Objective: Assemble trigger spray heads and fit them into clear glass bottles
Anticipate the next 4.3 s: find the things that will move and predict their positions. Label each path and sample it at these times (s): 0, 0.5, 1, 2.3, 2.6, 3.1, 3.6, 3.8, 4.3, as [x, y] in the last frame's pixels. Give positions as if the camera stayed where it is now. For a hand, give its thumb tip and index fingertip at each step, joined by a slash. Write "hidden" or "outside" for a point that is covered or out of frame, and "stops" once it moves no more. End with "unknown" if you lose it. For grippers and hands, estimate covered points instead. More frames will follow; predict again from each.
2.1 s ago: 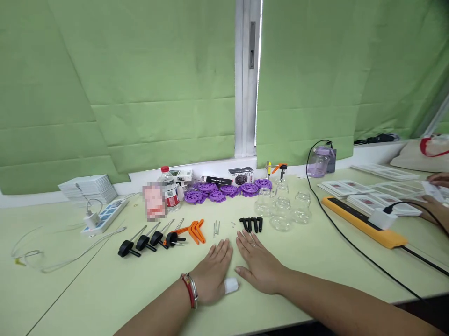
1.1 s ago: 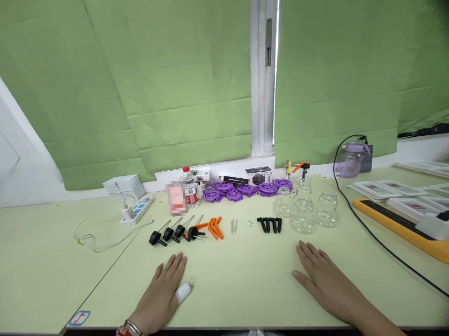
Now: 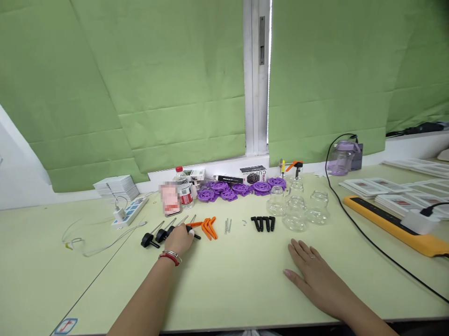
black spray head with orange trigger and tube: [190, 231] [186, 225] [208, 230] [226, 242] [228, 247] [226, 245] [216, 232] stops
left hand: [191, 230]/[188, 232] [187, 224]/[186, 223] [211, 230]/[214, 221] [232, 246]/[235, 236] [234, 246]/[233, 244] [238, 245]/[236, 247] [222, 225]/[221, 229] [220, 223]/[220, 228] [222, 227]/[221, 228]

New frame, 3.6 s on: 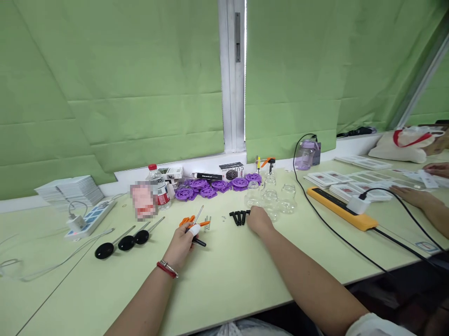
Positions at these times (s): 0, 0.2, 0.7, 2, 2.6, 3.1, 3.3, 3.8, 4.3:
black spray head with orange trigger and tube: [194, 232] [192, 232] [194, 234] [198, 232] [197, 233] [198, 234] [199, 234] [200, 230] [199, 221]
black plastic nozzle piece: [248, 213] [249, 213] [248, 213] [219, 238] [218, 238] [217, 238] [216, 239] [216, 235] [214, 234]
left hand: [200, 225]/[200, 229] [199, 223]/[199, 228] [201, 227]/[199, 228] [205, 227]/[206, 222] [209, 239]/[203, 225] [211, 241]/[202, 223] [211, 241]/[203, 224] [208, 233]/[197, 220] [225, 245]/[197, 213]
right hand: [250, 217]/[250, 217] [252, 219]/[250, 218] [254, 219]/[251, 218] [223, 240]/[218, 243] [222, 240]/[218, 244] [222, 241]/[218, 244] [221, 242]/[218, 246] [219, 239]/[216, 241] [214, 235]/[212, 237]

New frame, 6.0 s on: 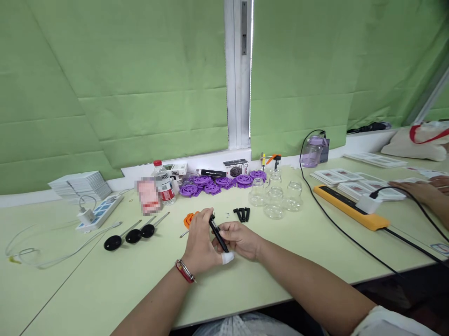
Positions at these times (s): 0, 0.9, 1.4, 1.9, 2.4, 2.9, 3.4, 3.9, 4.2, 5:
black spray head with orange trigger and tube: [213, 222] [207, 230] [206, 240] [208, 243] stops
black plastic nozzle piece: [223, 245] [213, 241] [202, 234] [205, 235] [207, 236] hidden hidden hidden hidden hidden
small metal pin: [227, 216] [227, 216] [228, 220] [226, 229] [212, 227] [209, 232] hidden hidden hidden [211, 233]
left hand: [228, 252]/[215, 210] [220, 250]/[211, 215] [206, 228]/[208, 222] [208, 227]/[214, 226] [210, 227]/[216, 228] stops
right hand: [221, 232]/[217, 236] [237, 213]/[232, 215] [232, 224]/[232, 229] [230, 232]/[228, 235] [214, 227]/[213, 229] [210, 235]/[210, 235] [210, 238]/[210, 235] [208, 242]/[213, 236] [211, 240]/[210, 236] [213, 247]/[213, 234]

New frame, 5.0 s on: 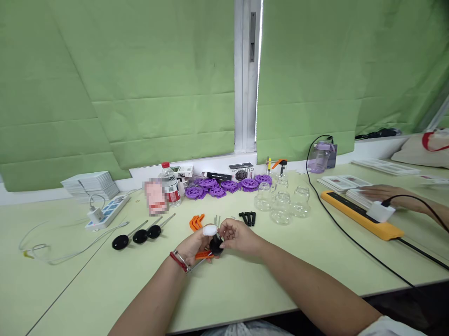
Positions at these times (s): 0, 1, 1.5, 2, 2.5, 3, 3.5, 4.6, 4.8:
black spray head with orange trigger and tube: [215, 245] [216, 247] [216, 246] [216, 246] [216, 246] [216, 245] [216, 247] [168, 241] [166, 238]
left hand: [217, 229]/[224, 234] [216, 229]/[224, 234] [217, 228]/[224, 234] [217, 229]/[224, 233] [216, 228]/[223, 234] [216, 228]/[223, 232] [215, 227]/[222, 234] [154, 226]/[157, 221] [158, 231]/[161, 227]
right hand: [220, 250]/[220, 237] [220, 245]/[221, 237] [220, 245]/[221, 237] [219, 244]/[220, 237] [219, 243]/[219, 237] [220, 243]/[219, 235] [218, 241]/[218, 237] [189, 245]/[188, 248] [186, 244]/[186, 246]

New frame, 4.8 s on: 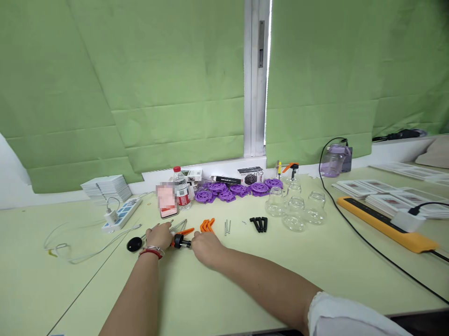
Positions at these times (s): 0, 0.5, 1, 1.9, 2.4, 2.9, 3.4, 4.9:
black spray head with tube: [167, 234] [166, 227] [169, 220] [225, 232] [231, 234] [231, 234] [235, 237] [214, 226]
black plastic nozzle piece: [189, 244] [201, 242] stops
orange trigger lever: [211, 224] [212, 223] [213, 221] [252, 222] [248, 227] [247, 230] [247, 234] [223, 219]
left hand: [170, 233]/[173, 229] [172, 225]/[173, 222] [179, 219]/[173, 214] [228, 235]/[231, 230] [236, 238]/[235, 227] [238, 239]/[237, 226] [237, 238]/[239, 225] [212, 216]/[218, 217]
right hand: [198, 248]/[197, 250] [211, 231]/[212, 233] [214, 225]/[218, 230] [255, 225]/[258, 233] [252, 230]/[253, 236] [251, 233]/[253, 240] [249, 234]/[252, 242] [231, 259]/[229, 263]

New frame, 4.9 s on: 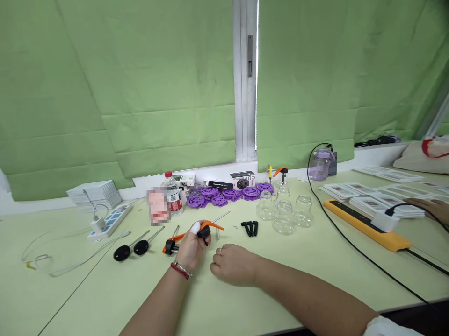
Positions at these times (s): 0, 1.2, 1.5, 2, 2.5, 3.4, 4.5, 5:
black spray head with tube: [204, 231] [218, 245] [221, 248] [223, 256] [213, 238] [206, 233] stops
black plastic nozzle piece: [256, 228] [256, 228] [256, 228] [256, 228] [250, 225] [230, 230] [223, 239] [221, 240]
orange trigger lever: [213, 225] [215, 243] [215, 238] [215, 231] [215, 224] [207, 220] [211, 221] [211, 221]
left hand: [202, 222]/[208, 223] [215, 229]/[223, 234] [224, 239]/[229, 241] [230, 250]/[226, 253] [217, 230]/[216, 234] [209, 224]/[208, 228] [216, 240]/[212, 230] [213, 240]/[208, 230]
right hand: [221, 266]/[219, 270] [218, 247]/[214, 244] [219, 256]/[213, 244] [222, 252]/[212, 245] [250, 223]/[247, 225] [234, 233]/[235, 232] [228, 245]/[223, 241] [225, 246]/[220, 241]

